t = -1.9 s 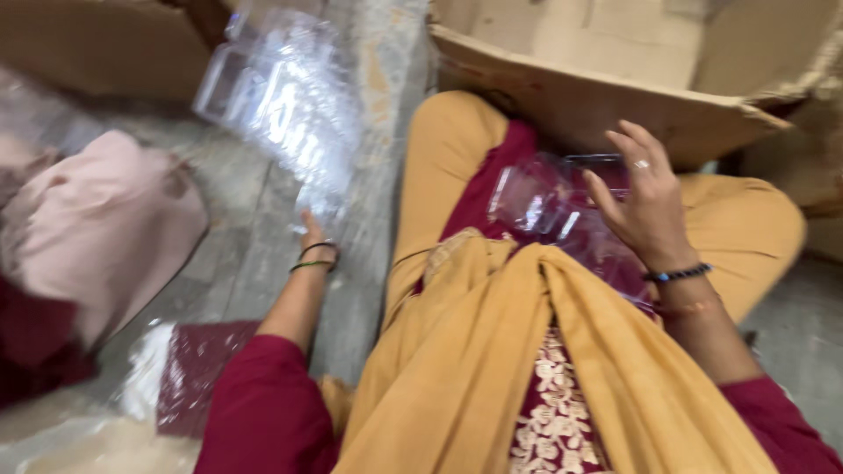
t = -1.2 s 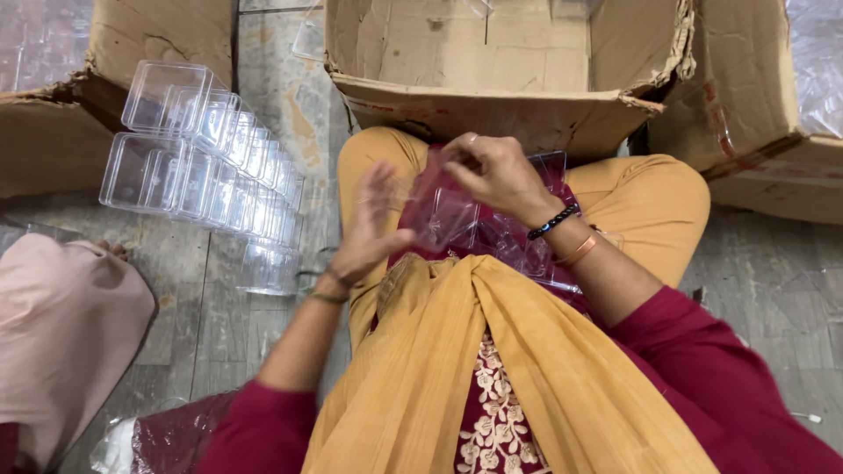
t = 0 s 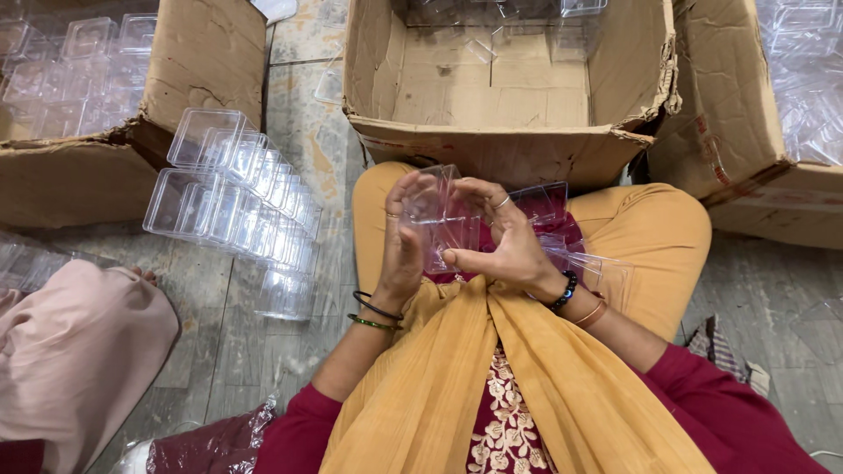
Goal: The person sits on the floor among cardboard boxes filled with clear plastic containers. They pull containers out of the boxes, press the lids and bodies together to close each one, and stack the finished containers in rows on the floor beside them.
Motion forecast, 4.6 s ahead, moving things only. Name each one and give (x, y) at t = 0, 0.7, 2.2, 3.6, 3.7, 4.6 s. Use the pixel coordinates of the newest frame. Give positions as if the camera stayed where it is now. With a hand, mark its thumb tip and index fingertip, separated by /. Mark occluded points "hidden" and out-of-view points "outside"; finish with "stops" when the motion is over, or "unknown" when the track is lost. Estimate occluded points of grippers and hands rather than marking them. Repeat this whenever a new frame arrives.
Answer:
clear plastic container: (432, 217) (419, 213) (282, 294) (271, 290) stops
left hand: (406, 236)/(414, 174) (413, 232)/(402, 168) (281, 287)/(293, 287) (258, 296)/(276, 286) (258, 308)/(309, 308) (544, 310)/(512, 244)
right hand: (450, 257)/(457, 185) (459, 242)/(454, 178) (490, 227)/(494, 202) (524, 205)/(533, 187) (540, 190)/(553, 170) (480, 229)/(482, 204)

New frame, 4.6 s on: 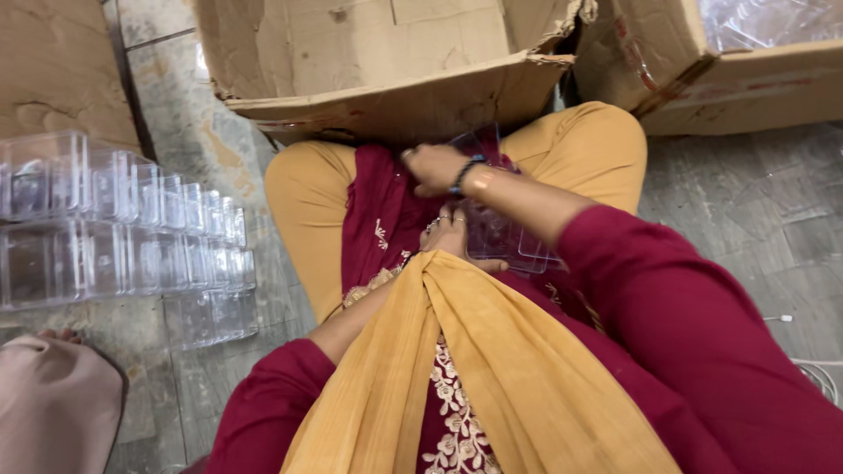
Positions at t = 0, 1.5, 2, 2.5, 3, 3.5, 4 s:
clear plastic container: hidden (589, 132) (430, 111) (394, 173) (382, 228) (335, 194) (321, 237)
left hand: (500, 262)/(456, 200) (530, 203)/(514, 210) (323, 104)/(372, 113) (389, 201)/(356, 119) (429, 247)/(384, 153) (319, 156)/(337, 131) (331, 205)/(351, 190)
right hand: (422, 189)/(417, 162) (552, 144)/(600, 123) (458, 137)/(458, 97) (420, 222)/(426, 152) (434, 252)/(431, 174) (409, 217)/(402, 156) (399, 219)/(381, 192)

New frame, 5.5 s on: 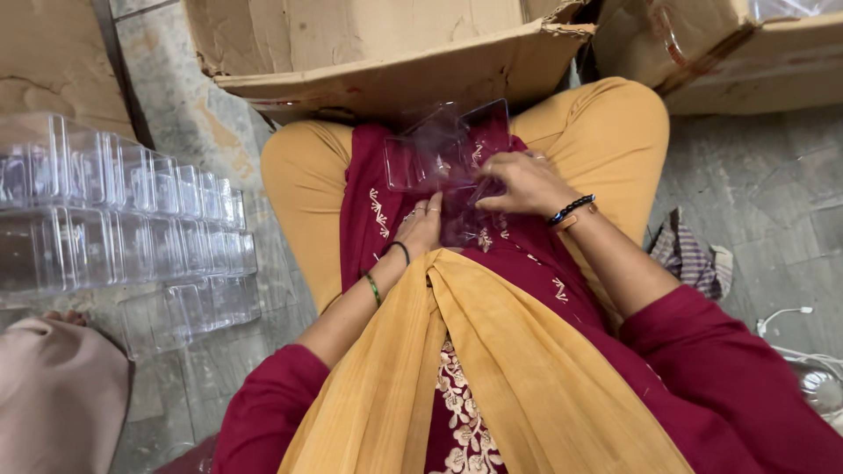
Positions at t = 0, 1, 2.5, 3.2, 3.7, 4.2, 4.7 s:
clear plastic container: (468, 211) (406, 180) (378, 187) (367, 210) (372, 223) (340, 188) (341, 191)
left hand: (458, 248)/(437, 190) (351, 169)/(389, 138) (373, 186)/(357, 120) (413, 228)/(370, 125) (431, 244)/(377, 135) (351, 155)/(325, 102) (302, 136)/(340, 122)
right hand: (478, 217)/(467, 177) (422, 219)/(419, 153) (428, 207)/(418, 138) (427, 239)/(418, 160) (428, 245)/(417, 165) (421, 204)/(402, 145) (395, 206)/(391, 137)

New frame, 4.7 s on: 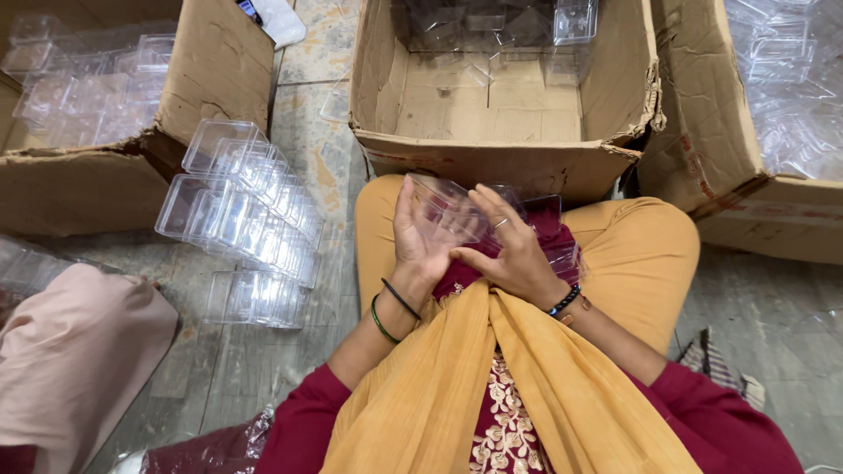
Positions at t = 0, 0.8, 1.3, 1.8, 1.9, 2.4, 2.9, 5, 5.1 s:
clear plastic container: (445, 215) (390, 263) (204, 310) (224, 290) (234, 283) (234, 283) (234, 283) hidden hidden
clear plastic lid: hidden hidden hidden hidden hidden (542, 273) (556, 253) hidden hidden
left hand: (407, 183)/(432, 182) (386, 267)/(400, 257) (207, 313)/(214, 309) (221, 287)/(231, 277) (211, 289)/(226, 275) (408, 271)/(399, 242) (491, 235)/(495, 206) (342, 40)/(342, 37) (345, 43)/(343, 40)
right hand: (461, 252)/(475, 197) (442, 270)/(432, 246) (472, 251)/(468, 211) (487, 244)/(486, 205) (497, 239)/(500, 201) (561, 298)/(560, 244) (566, 272)/(571, 250) unknown

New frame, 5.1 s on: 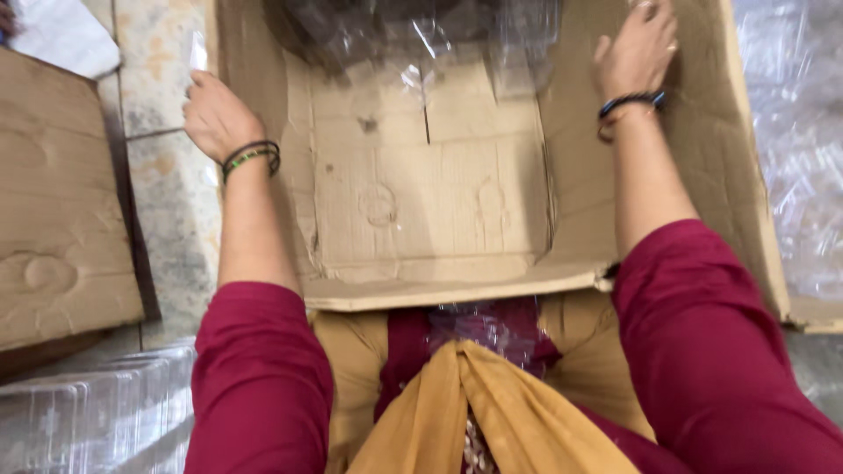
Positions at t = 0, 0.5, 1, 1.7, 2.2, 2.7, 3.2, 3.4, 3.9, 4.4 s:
bunch of clear plastic containers: hidden hidden (375, 9) (391, 13) (468, 76) (529, 336) (457, 326) stops
clear plastic lids: hidden hidden hidden hidden (402, 128) (402, 128) (402, 128) (407, 124) (429, 129) (513, 371)
left hand: (200, 80)/(197, 74) (217, 108)/(215, 107) (238, 130)/(213, 112) (240, 124)/(221, 109) (221, 83)/(222, 83) (226, 68)/(212, 60) (211, 69)/(208, 66) (212, 76)/(207, 71) (218, 78)/(216, 74) (240, 69)/(224, 56)
right hand: (592, 34)/outside (388, 19)/outside (386, 14)/outside (387, 4)/outside (460, 128)/(466, 117) (556, 387)/(552, 370) (419, 157)/(434, 108) (377, 113)/(436, 78) (418, 157)/(413, 110) (525, 389)/(495, 308)

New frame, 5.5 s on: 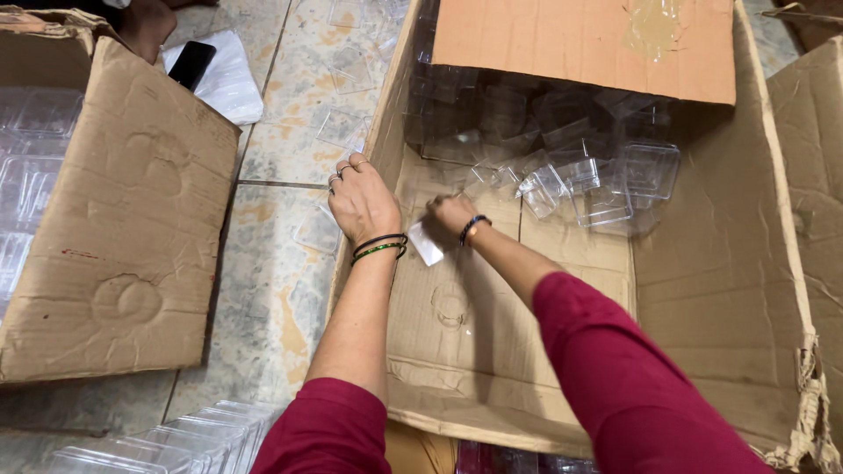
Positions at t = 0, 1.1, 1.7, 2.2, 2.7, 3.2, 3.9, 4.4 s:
bunch of clear plastic lids: (429, 240) (445, 215) (461, 247) (450, 225) (458, 223) (459, 221) (480, 226) (480, 227)
right hand: (429, 220)/(430, 209) (450, 199)/(451, 180) (469, 205)/(466, 176) (463, 207)/(450, 182) (470, 202)/(458, 163) (458, 201)/(449, 158) (477, 191)/(468, 177) (465, 173)/(467, 139)

